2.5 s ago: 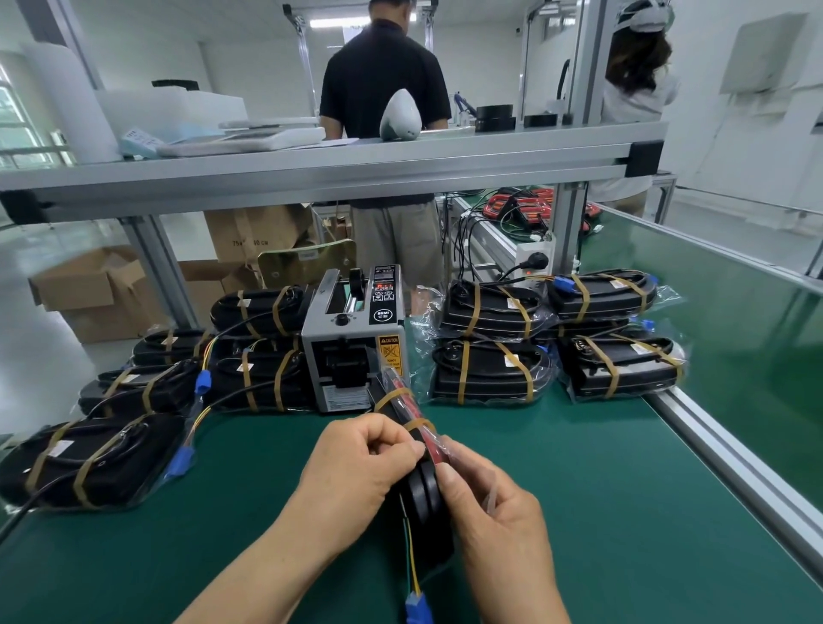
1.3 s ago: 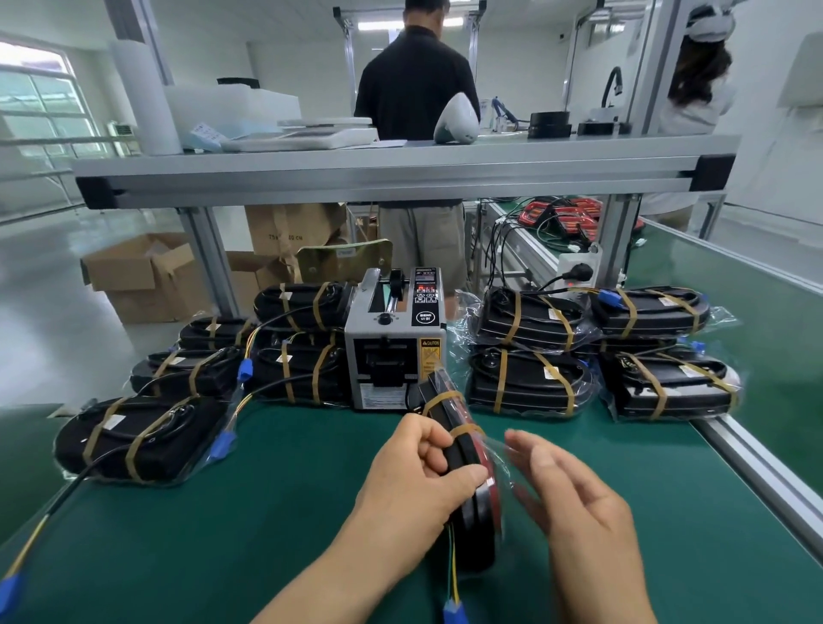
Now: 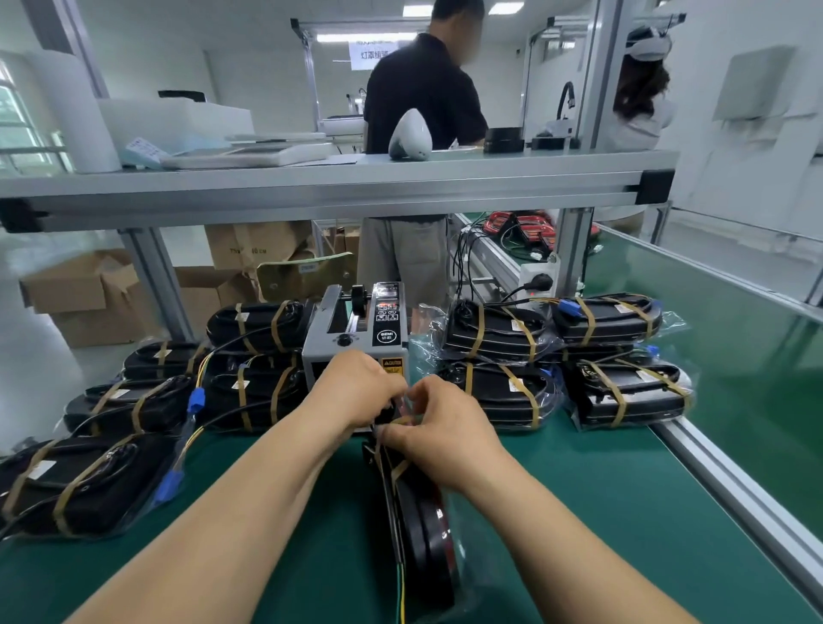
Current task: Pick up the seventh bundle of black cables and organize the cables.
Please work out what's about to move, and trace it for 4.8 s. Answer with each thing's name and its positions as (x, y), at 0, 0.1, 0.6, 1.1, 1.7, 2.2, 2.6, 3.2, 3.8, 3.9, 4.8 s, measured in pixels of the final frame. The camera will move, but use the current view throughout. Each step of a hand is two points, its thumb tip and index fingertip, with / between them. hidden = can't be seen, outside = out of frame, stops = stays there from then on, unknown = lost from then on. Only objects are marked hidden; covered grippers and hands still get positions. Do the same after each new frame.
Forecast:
bagged black lamp bundle with cable and tan bands: (417, 508) (415, 509) (415, 500) (411, 500) (421, 496) (422, 498) (422, 496) (427, 497) (449, 547) (465, 558) (433, 507)
left hand: (402, 391)/(392, 398) (400, 388)/(391, 393) (329, 374)/(337, 385) (344, 377)/(341, 381) (388, 396)/(382, 405) (391, 395)/(384, 404) (400, 396)/(387, 405) (416, 402)/(402, 401) (370, 396)/(394, 424) (381, 415)/(403, 451) (384, 334)/(388, 349)
right hand: (372, 426)/(404, 406) (369, 415)/(407, 400) (405, 381)/(412, 393) (404, 383)/(408, 382) (407, 376)/(418, 404) (405, 376)/(417, 399) (406, 376)/(416, 399) (412, 380)/(424, 404) (363, 484)/(382, 456) (390, 504)/(400, 483) (421, 530)/(411, 435)

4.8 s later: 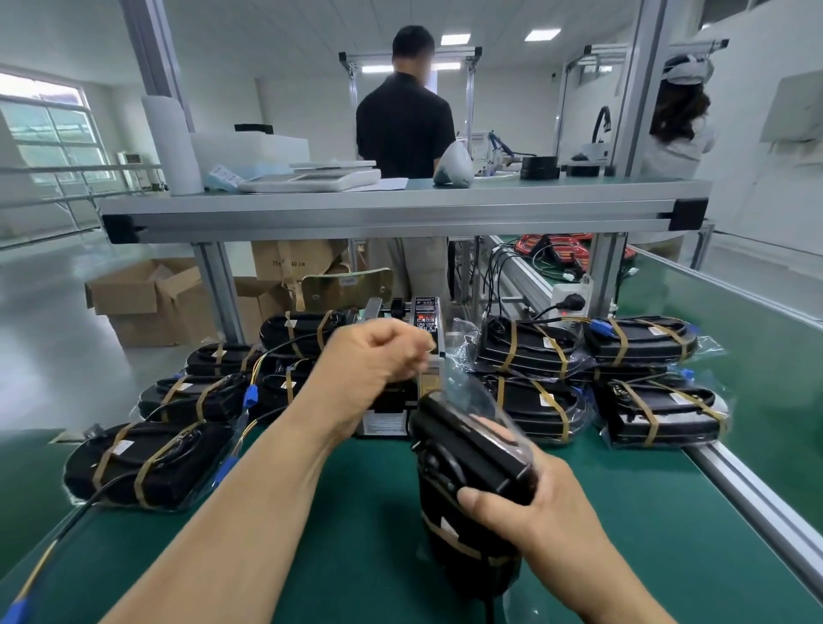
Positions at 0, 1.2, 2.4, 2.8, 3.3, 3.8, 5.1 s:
bagged black lamp bundle with cable and tan bands: (472, 495) (489, 464) (492, 472) (490, 472) (489, 474) (476, 469) (455, 475)
left hand: (432, 341)/(434, 354) (454, 396)/(465, 422) (487, 417)/(485, 429) (481, 418)/(483, 430) (481, 419)/(470, 437) (471, 403)/(455, 420) (477, 489)/(468, 396)
right hand: (461, 514)/(453, 431) (467, 492)/(481, 419) (458, 494)/(469, 415) (459, 494)/(468, 416) (457, 493)/(465, 420) (447, 500)/(464, 416) (443, 540)/(462, 431)

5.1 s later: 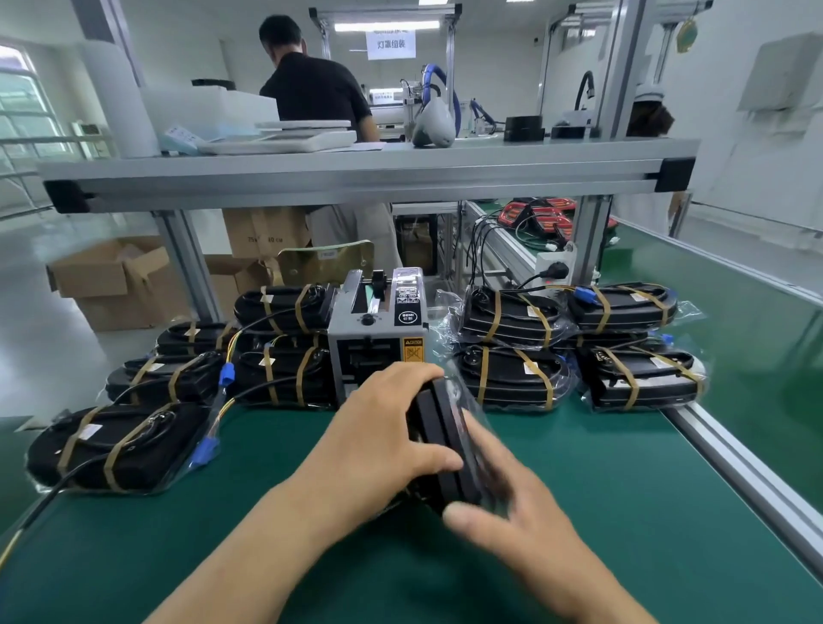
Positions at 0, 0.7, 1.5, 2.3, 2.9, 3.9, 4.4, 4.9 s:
bagged black lamp bundle with cable and tan bands: (440, 444) (427, 479) (432, 474) (447, 503) (446, 505) (441, 503) (441, 494) (429, 481)
left hand: (462, 457)/(452, 364) (468, 536)/(450, 453) (368, 354)/(371, 356) (464, 457)/(452, 469) (461, 466)/(450, 474) (455, 470)/(449, 466) (467, 484)/(434, 463) (394, 400)/(387, 414)
right hand: (428, 510)/(446, 400) (455, 478)/(455, 444) (443, 511)/(460, 454) (457, 511)/(462, 453) (478, 482)/(457, 452) (473, 489)/(454, 454) (471, 473)/(463, 442) (397, 424)/(396, 431)

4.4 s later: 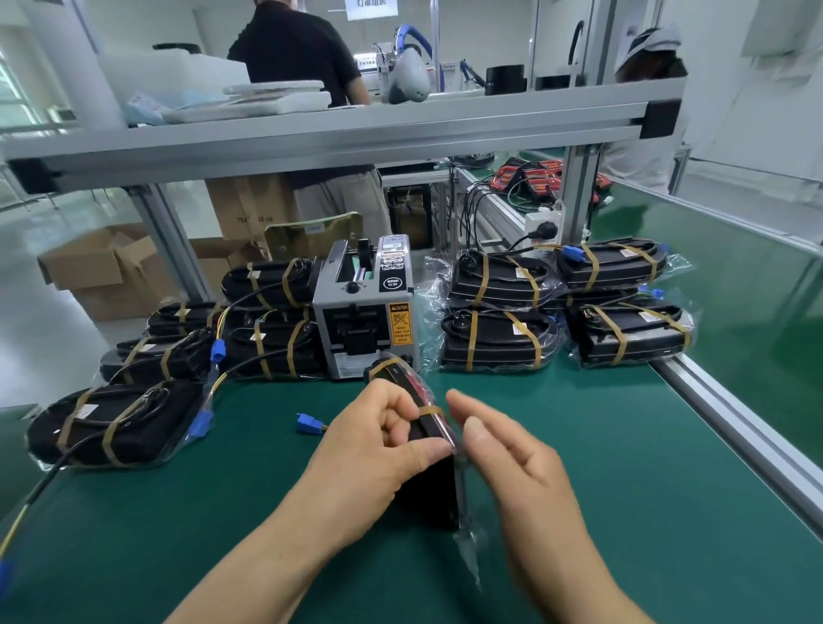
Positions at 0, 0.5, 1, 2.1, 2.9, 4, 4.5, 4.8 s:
bagged black lamp bundle with cable and tan bands: (424, 448) (420, 441) (420, 440) (419, 443) (419, 446) (421, 444) (427, 458) (396, 465)
left hand: (449, 437)/(417, 419) (378, 362)/(371, 376) (355, 324)/(359, 325) (398, 362)/(395, 366) (397, 365)/(390, 370) (395, 364)/(386, 364) (382, 399)/(361, 340) (339, 412)/(351, 392)
right hand: (451, 424)/(444, 397) (383, 386)/(384, 393) (388, 385)/(384, 387) (386, 386)/(387, 394) (387, 385)/(388, 391) (381, 384)/(381, 386) (400, 408)/(378, 391) (371, 387)/(352, 391)

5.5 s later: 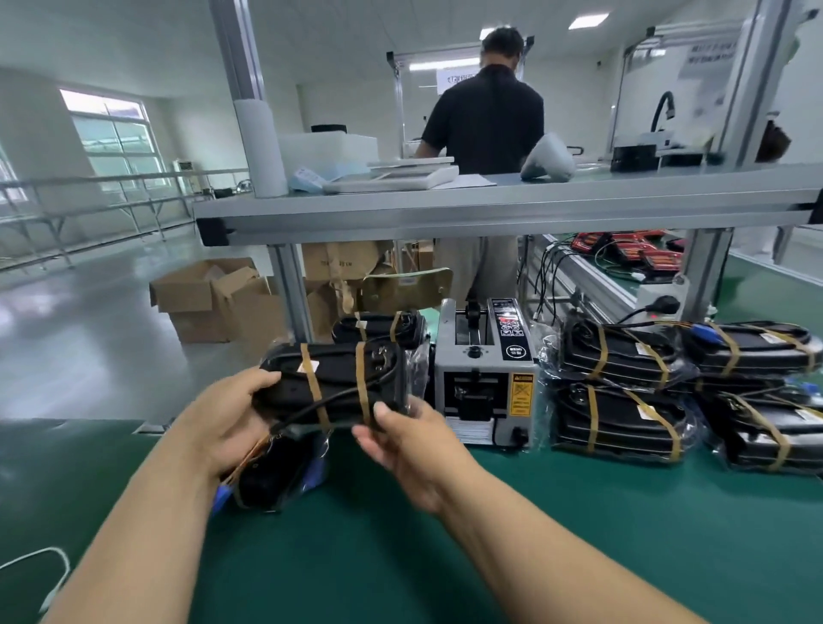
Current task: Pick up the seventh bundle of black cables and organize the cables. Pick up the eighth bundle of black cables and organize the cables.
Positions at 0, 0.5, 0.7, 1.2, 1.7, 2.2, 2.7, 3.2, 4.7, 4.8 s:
bagged black lamp bundle with cable and tan bands: (334, 383) (363, 360) (367, 371) (376, 373) (366, 367) stops
bagged black lamp bundle with cable and tan bands: (775, 432) (775, 432) (775, 432) (775, 432) (775, 432) (775, 432) (771, 430) (820, 452) (594, 524) (575, 528)
left hand: (279, 378)/(300, 373) (323, 346)/(324, 349) (326, 359)/(329, 355) (340, 360)/(333, 361) (494, 309)/(484, 280) (779, 393)/(740, 348) (772, 435)/(734, 396) (791, 497)/(783, 442) (611, 413)/(599, 408) (601, 441)/(581, 373)
right hand: (373, 414)/(371, 401) (379, 386)/(423, 351) (385, 407)/(425, 373) (392, 406)/(426, 374) (510, 425)/(502, 403) outside (820, 404)/outside outside (548, 566)/(552, 455) (554, 577)/(554, 464)

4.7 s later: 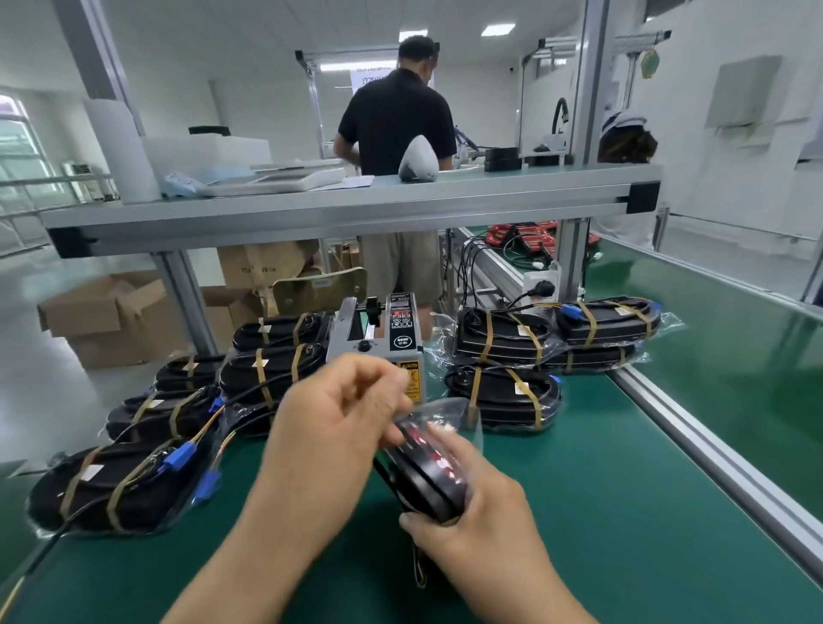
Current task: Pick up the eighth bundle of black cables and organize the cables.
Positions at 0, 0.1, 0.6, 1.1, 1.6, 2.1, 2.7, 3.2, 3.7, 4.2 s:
bagged black lamp bundle with cable and tan bands: (431, 482) (433, 491) (462, 505) (486, 471) (483, 471) (481, 473) (463, 467) stops
left hand: (413, 382)/(415, 380) (419, 408)/(411, 351) (392, 350)/(396, 351) (358, 385)/(366, 392) (362, 387)/(360, 390) (406, 380)/(406, 395) (453, 409)/(445, 416) (455, 414)/(444, 419) (450, 412)/(440, 411) (455, 415)/(445, 410)
right hand: (404, 528)/(409, 429) (408, 536)/(413, 437) (435, 522)/(437, 442) (451, 472)/(478, 399) (447, 473)/(472, 398) (442, 479)/(468, 400) (430, 492)/(452, 407) (428, 492)/(449, 409) (430, 494)/(443, 408) (424, 493)/(441, 411)

